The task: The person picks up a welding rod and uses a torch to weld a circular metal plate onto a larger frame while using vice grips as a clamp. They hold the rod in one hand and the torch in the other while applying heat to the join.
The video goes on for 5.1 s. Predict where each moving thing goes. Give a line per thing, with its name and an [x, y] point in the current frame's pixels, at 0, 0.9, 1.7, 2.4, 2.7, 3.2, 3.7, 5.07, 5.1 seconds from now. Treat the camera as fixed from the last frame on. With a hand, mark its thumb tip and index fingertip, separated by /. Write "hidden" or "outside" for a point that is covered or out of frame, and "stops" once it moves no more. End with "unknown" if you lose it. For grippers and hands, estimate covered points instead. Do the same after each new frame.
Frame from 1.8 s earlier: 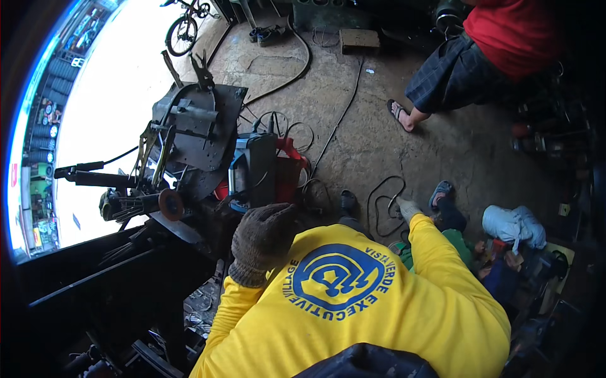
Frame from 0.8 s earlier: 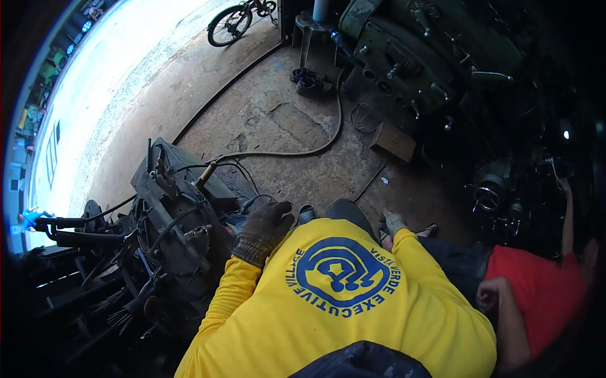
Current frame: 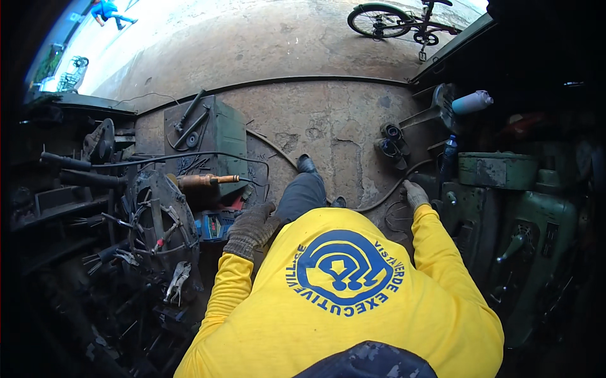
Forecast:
left hand: [277, 219]/[269, 207] [222, 121]/[226, 129] [248, 129]/[249, 141] [170, 104]/[172, 110] [165, 109]/[163, 115] [115, 126]/[115, 133] [121, 138]/[122, 148] [72, 206]/[72, 213] [75, 209]/[75, 216]
right hand: [402, 178]/[400, 183] [355, 126]/[359, 137] [304, 38]/[307, 42] [239, 27]/[242, 26] [212, 35]/[215, 33] [169, 49]/[171, 48] [162, 60]/[166, 57] [126, 123]/[128, 119] [126, 123]/[128, 118]

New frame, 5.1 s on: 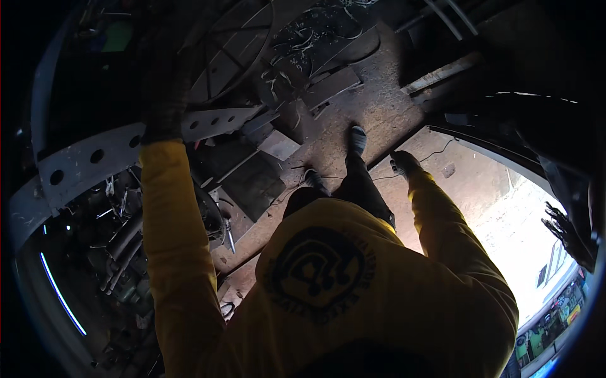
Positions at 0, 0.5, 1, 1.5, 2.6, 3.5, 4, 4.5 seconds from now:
left hand: [186, 57]/[183, 41] [196, 57]/[191, 45] [183, 77]/[183, 59] [177, 79]/[174, 60] [168, 83]/[166, 61] [148, 79]/[160, 59] [190, 60]/[185, 51] [195, 54]/[192, 49]
right hand: [388, 150]/[387, 158] [373, 153]/[374, 161] [354, 141]/[358, 145] [372, 142]/[376, 149] [354, 140]/[359, 144] [364, 139]/[369, 146] [367, 131]/[371, 141] [377, 135]/[381, 148]

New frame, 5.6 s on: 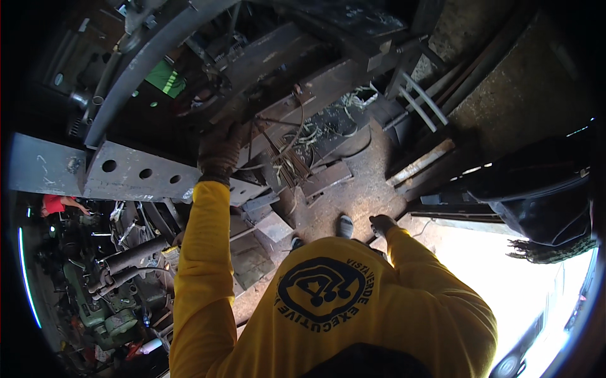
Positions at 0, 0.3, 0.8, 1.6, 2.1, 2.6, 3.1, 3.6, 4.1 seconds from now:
left hand: [236, 127]/[233, 122] [240, 125]/[237, 121] [238, 126]/[235, 122] [289, 262]/[286, 265] [301, 287]/[302, 289] [281, 276]/[283, 277] [283, 287]/[287, 289] [289, 279]/[292, 279] [272, 270]/[276, 270]
right hand: [366, 216]/[367, 228] [365, 216]/[368, 223] [371, 214]/[371, 221] [308, 155]/[303, 146] [271, 160]/[260, 145] [279, 151]/[277, 132] [283, 140]/[292, 118] [286, 140]/[294, 119] [292, 129]/[301, 101]

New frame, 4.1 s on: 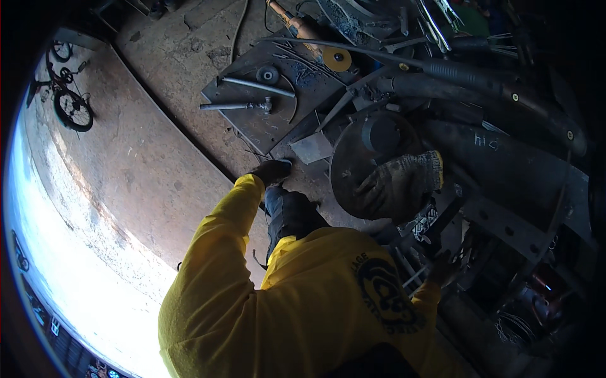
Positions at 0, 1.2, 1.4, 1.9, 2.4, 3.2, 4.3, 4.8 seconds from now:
thin curved metal rod: hidden [314, 76] [313, 78] [312, 83] [313, 84] [297, 74] [285, 66] [269, 85]
left hand: [287, 173]/[284, 172] [310, 66]/[310, 63] unknown
right hand: [447, 250]/[457, 255] [449, 260]/[458, 267] [449, 260]/[458, 268] [449, 259]/[461, 267] [447, 259]/[461, 269] [447, 257]/[461, 269] [447, 254]/[457, 267] [446, 250]/[455, 260]

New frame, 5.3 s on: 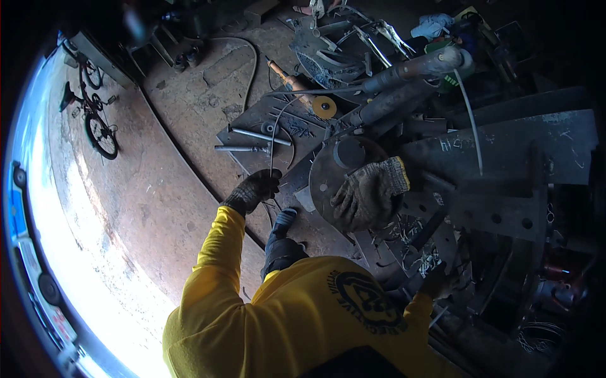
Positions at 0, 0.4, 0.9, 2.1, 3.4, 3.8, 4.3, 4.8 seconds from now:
thin curved metal rod: [273, 140] [268, 167] [272, 194] [151, 136] outside outside outside [376, 6]
left hand: [275, 188]/[279, 178] [279, 218]/[284, 199] [284, 250]/[293, 230] [119, 147]/[124, 139] outside outside outside [367, 2]/[369, 12]
right hand: [444, 264]/[454, 270] [439, 259]/[453, 261] [439, 256]/[455, 257] [169, 141]/[168, 145] [219, 2]/[220, 3] outside [267, 34]/[275, 36] [279, 25]/[279, 34]

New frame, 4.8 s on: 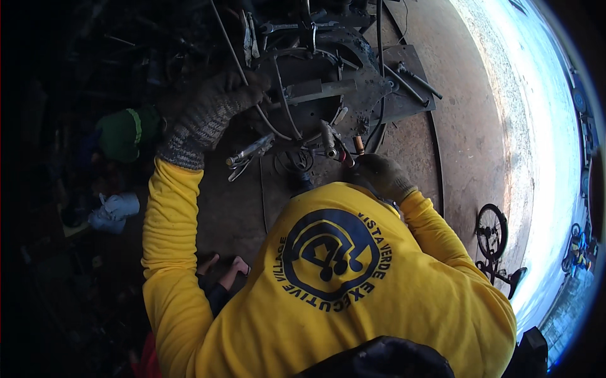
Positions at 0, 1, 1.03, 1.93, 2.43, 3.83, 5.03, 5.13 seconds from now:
thin curved metal rod: [246, 83] [273, 78] [273, 77] [273, 83] [284, 78] [285, 82] stops
left hand: [259, 90]/[263, 81] [285, 93]/[288, 88] [285, 93]/[287, 87] [282, 106]/[273, 96] [281, 101]/[299, 96] [280, 96]/[301, 96] [282, 102]/[299, 97] [282, 102]/[299, 96]
right hand: [360, 171]/[359, 164] [307, 156]/[314, 144] [306, 156]/[313, 144] [302, 145]/[308, 139] [302, 144]/[307, 137] [301, 147]/[306, 139] [318, 172]/[330, 164] [315, 169]/[325, 160]

